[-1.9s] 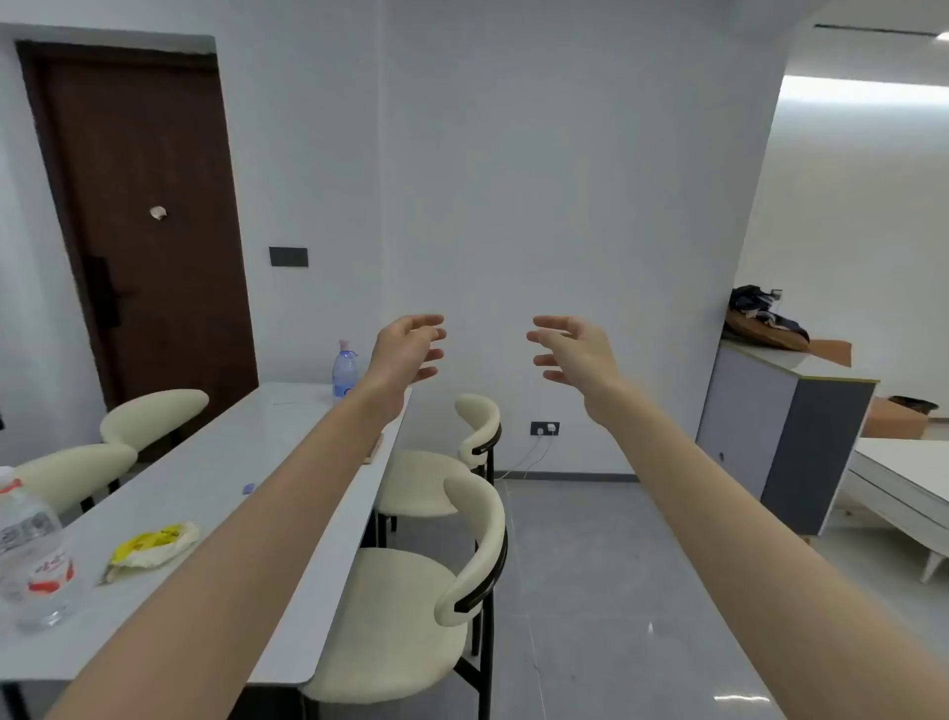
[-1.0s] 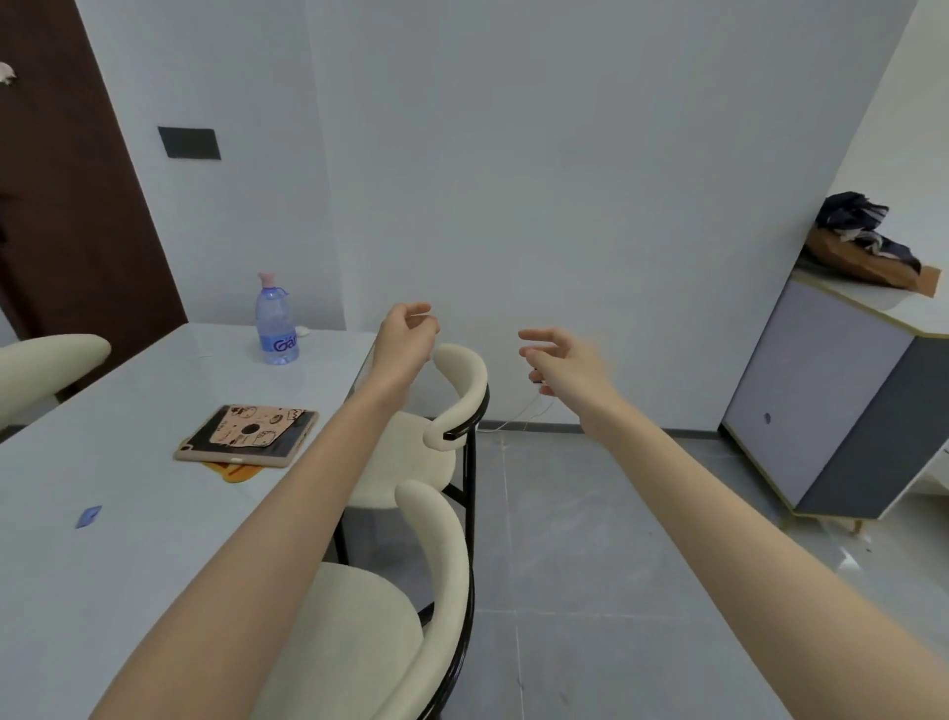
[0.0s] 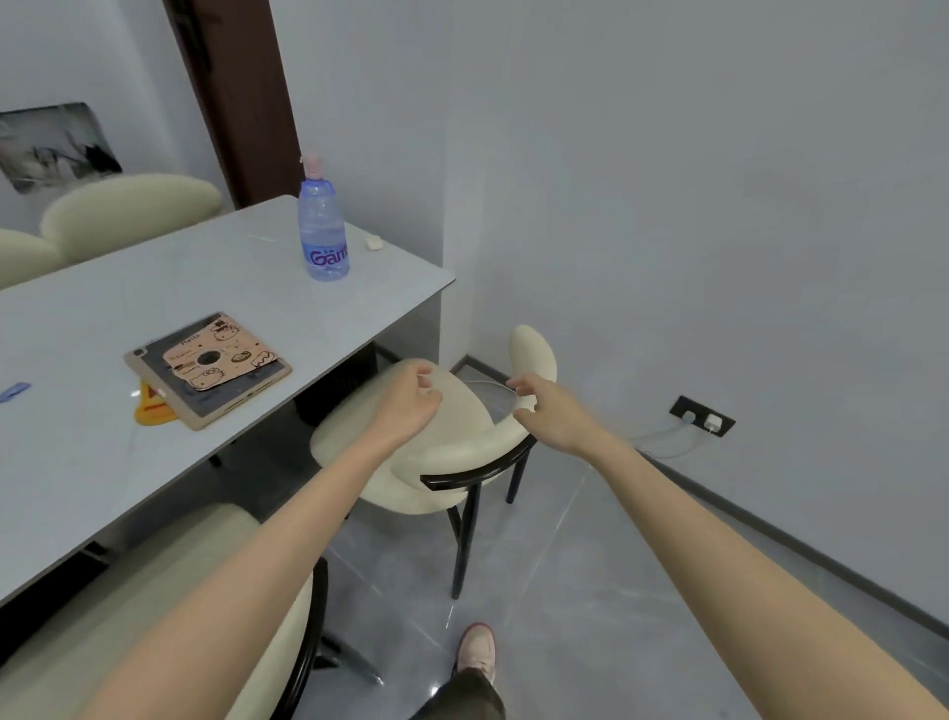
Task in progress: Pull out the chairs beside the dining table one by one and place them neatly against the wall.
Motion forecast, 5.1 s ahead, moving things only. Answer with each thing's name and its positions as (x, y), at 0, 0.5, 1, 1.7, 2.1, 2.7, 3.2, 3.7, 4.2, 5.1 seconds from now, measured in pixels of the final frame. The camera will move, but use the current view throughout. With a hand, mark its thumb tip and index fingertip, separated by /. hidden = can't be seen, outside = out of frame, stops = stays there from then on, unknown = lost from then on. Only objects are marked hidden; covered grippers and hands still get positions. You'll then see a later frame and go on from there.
cream chair with black legs: (437, 442) (437, 442) (432, 442) (441, 451) (482, 482) (524, 517) (572, 542) (603, 545) (597, 541) (661, 487)
left hand: (434, 390)/(430, 367) (465, 402)/(457, 389) (528, 435)/(485, 436) (539, 471)/(510, 452) (616, 522)/(581, 500) (723, 558)/(685, 531) (790, 547)/(751, 531) (835, 568)/(800, 555) (821, 612)/(782, 590) (856, 438)/(820, 430)
right hand: (520, 409)/(510, 380) (522, 410)/(494, 385) (545, 411)/(507, 408) (568, 426)/(534, 424) (636, 469)/(601, 466) (711, 481)/(677, 490) (764, 474)/(736, 490) (817, 490)/(787, 501) (829, 540)/(799, 544) (815, 393)/(786, 376)

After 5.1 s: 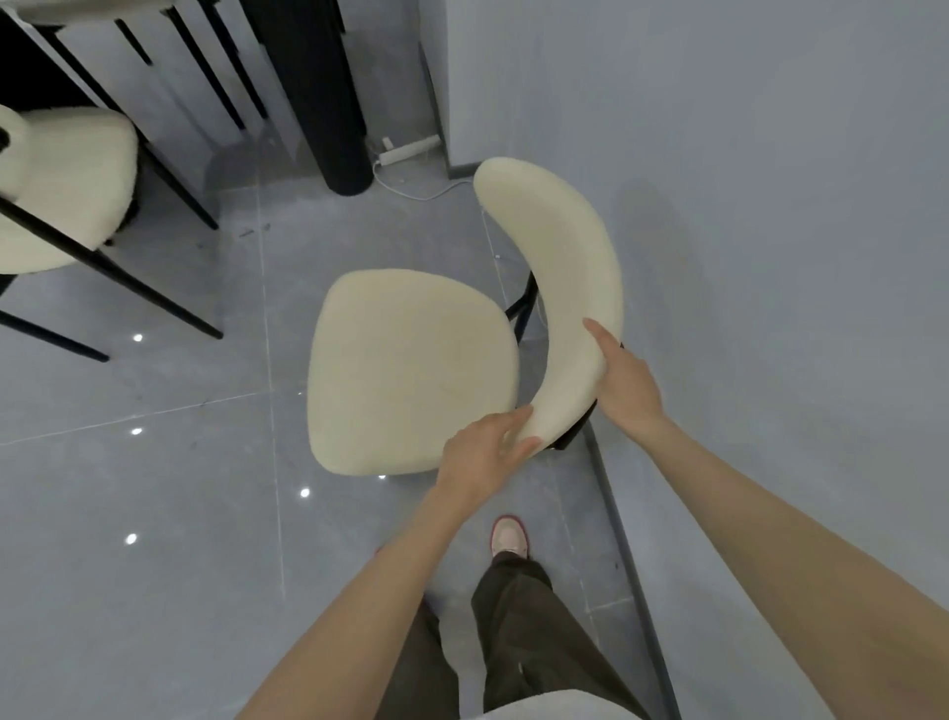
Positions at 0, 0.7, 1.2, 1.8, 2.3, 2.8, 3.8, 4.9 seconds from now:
cream chair with black legs: (445, 364) (447, 375) (466, 394) (496, 402) (500, 389) (522, 377) stops
left hand: (536, 434)/(527, 398) (543, 463)/(543, 416) (622, 458)/(619, 410) (672, 474)/(668, 425) (656, 448)/(658, 417) (435, 395)/(445, 367) outside outside
right hand: (604, 367)/(586, 315) (579, 389)/(595, 378) (645, 389)/(651, 369) (701, 406)/(700, 384) (709, 405)/(714, 381) (528, 388)/(515, 344) outside outside

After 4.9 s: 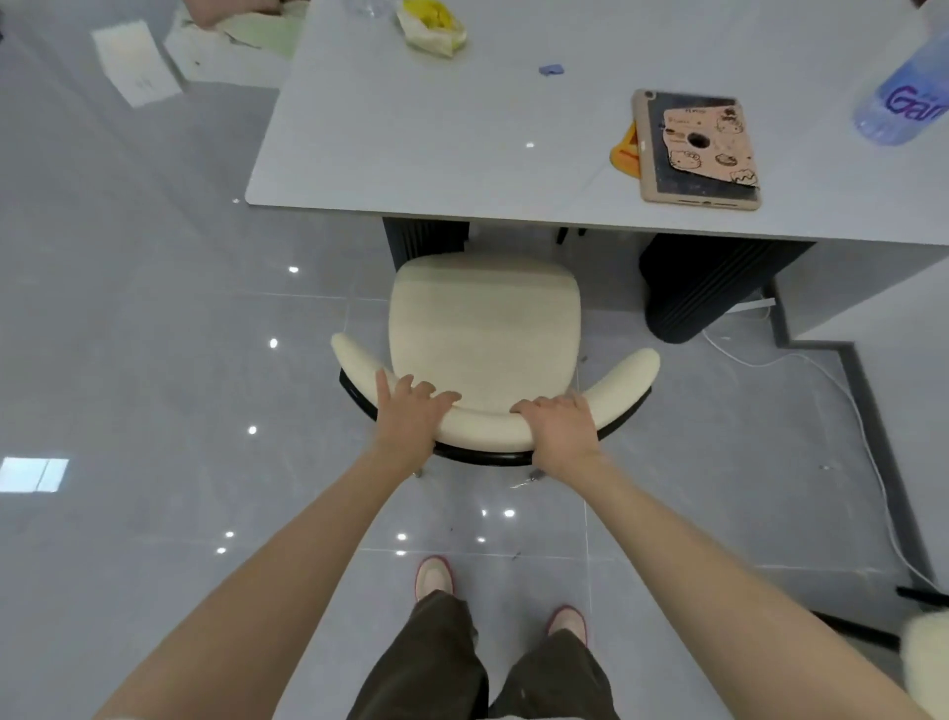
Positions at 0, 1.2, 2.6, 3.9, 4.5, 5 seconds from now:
cream chair with black legs: (486, 349) (510, 432) (631, 670) outside outside outside
left hand: (426, 434)/(456, 386) (481, 633)/(503, 592) outside outside outside outside
right hand: (539, 450)/(514, 411) (621, 647)/(594, 618) outside outside outside unknown

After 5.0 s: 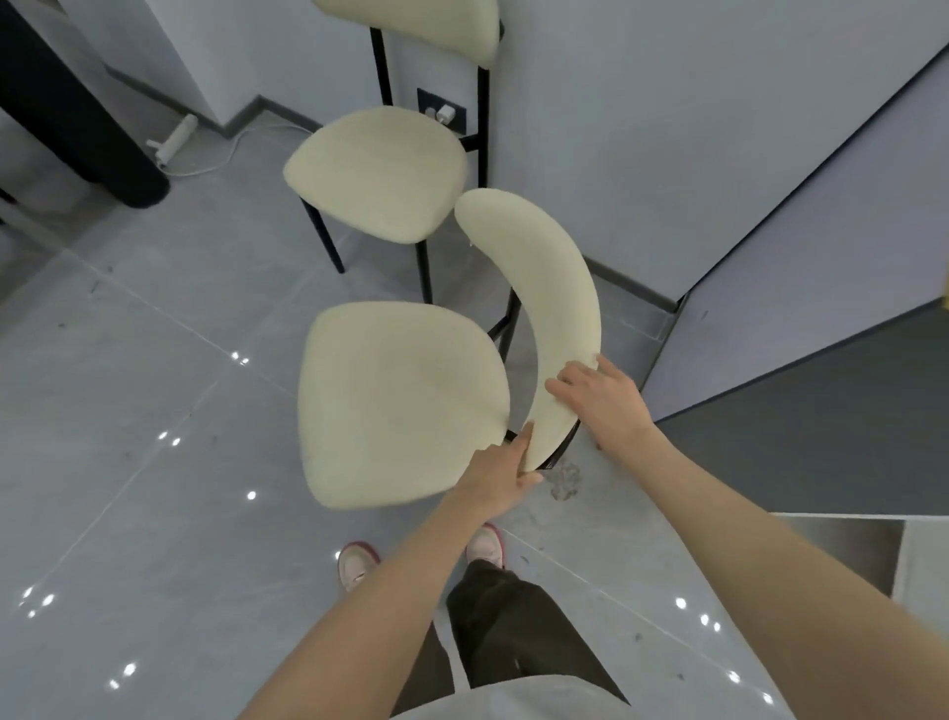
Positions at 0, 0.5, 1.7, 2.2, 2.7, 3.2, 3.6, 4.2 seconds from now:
cream chair with black legs: (433, 389) (442, 383) (533, 328) (528, 315) (537, 315) (564, 290) (572, 259) (588, 235)
left hand: (540, 471)/(529, 415) (492, 432)/(501, 390) (507, 279)/(528, 234) (536, 167)/(567, 131) (586, 146)/(624, 116) (607, 130)/(644, 95) (616, 96)/(646, 63) (615, 67)/(649, 32)
right hand: (609, 426)/(572, 399) (590, 395)/(567, 371) (648, 307)/(681, 260) (647, 233)/(681, 190) (679, 228)/(718, 183) (711, 175)/(739, 139) (711, 137)/(739, 100) (716, 107)/(741, 66)

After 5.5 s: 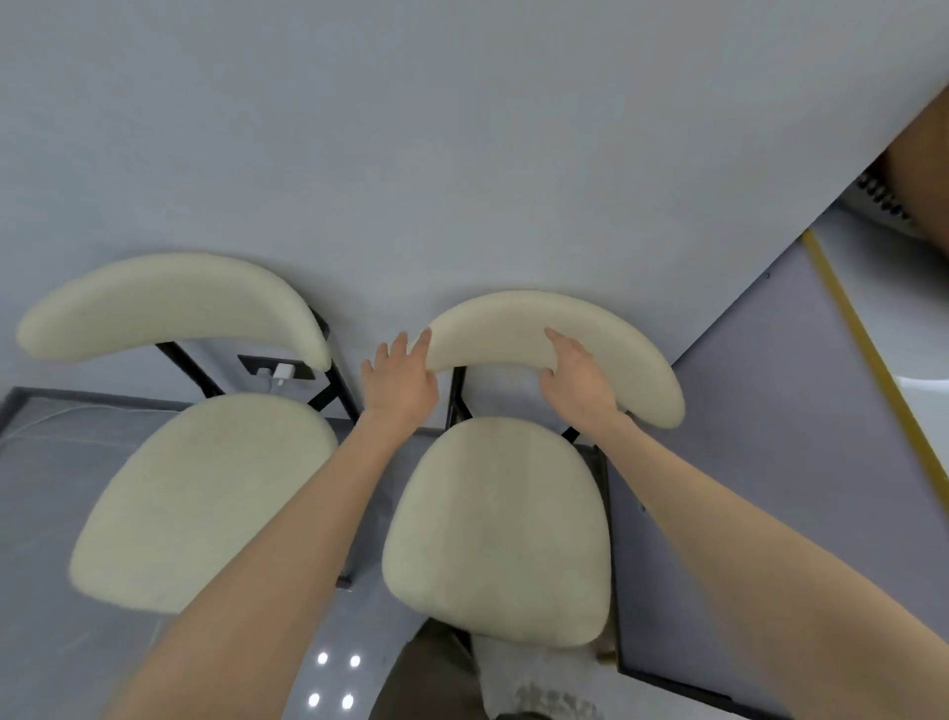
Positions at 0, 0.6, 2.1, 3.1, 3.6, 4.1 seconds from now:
left hand: (430, 367)/(423, 325) outside unknown
right hand: (553, 369)/(553, 325) outside/(178, 628) unknown

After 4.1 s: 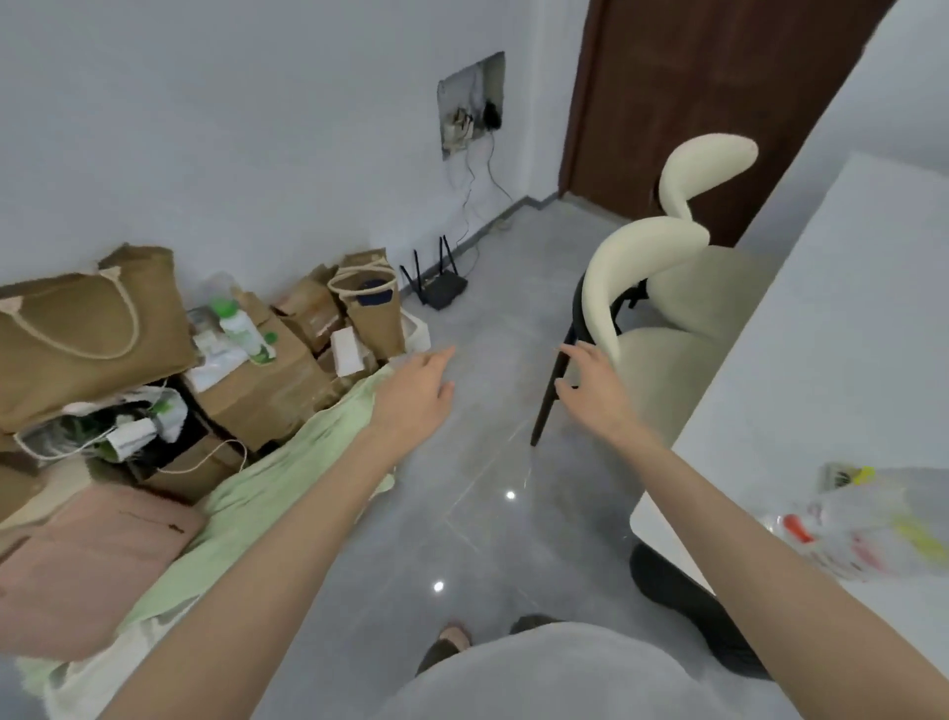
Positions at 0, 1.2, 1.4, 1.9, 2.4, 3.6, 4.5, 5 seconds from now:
cream chair with black legs: (660, 356) (656, 316) (654, 324) (655, 333) (630, 345) (506, 422) (398, 555) (296, 674)
left hand: (447, 376)/(449, 342) (589, 224)/(628, 221) (590, 236)/(632, 236) (615, 238)/(637, 248) (580, 259)/(596, 268) (403, 403)/(427, 400) (207, 666)/(247, 628) outside
right hand: (562, 384)/(562, 347) (593, 255)/(621, 253) (582, 268)/(620, 260) (585, 281)/(621, 269) (559, 313)/(581, 300) (445, 481)/(453, 461) (331, 706)/(342, 659) outside

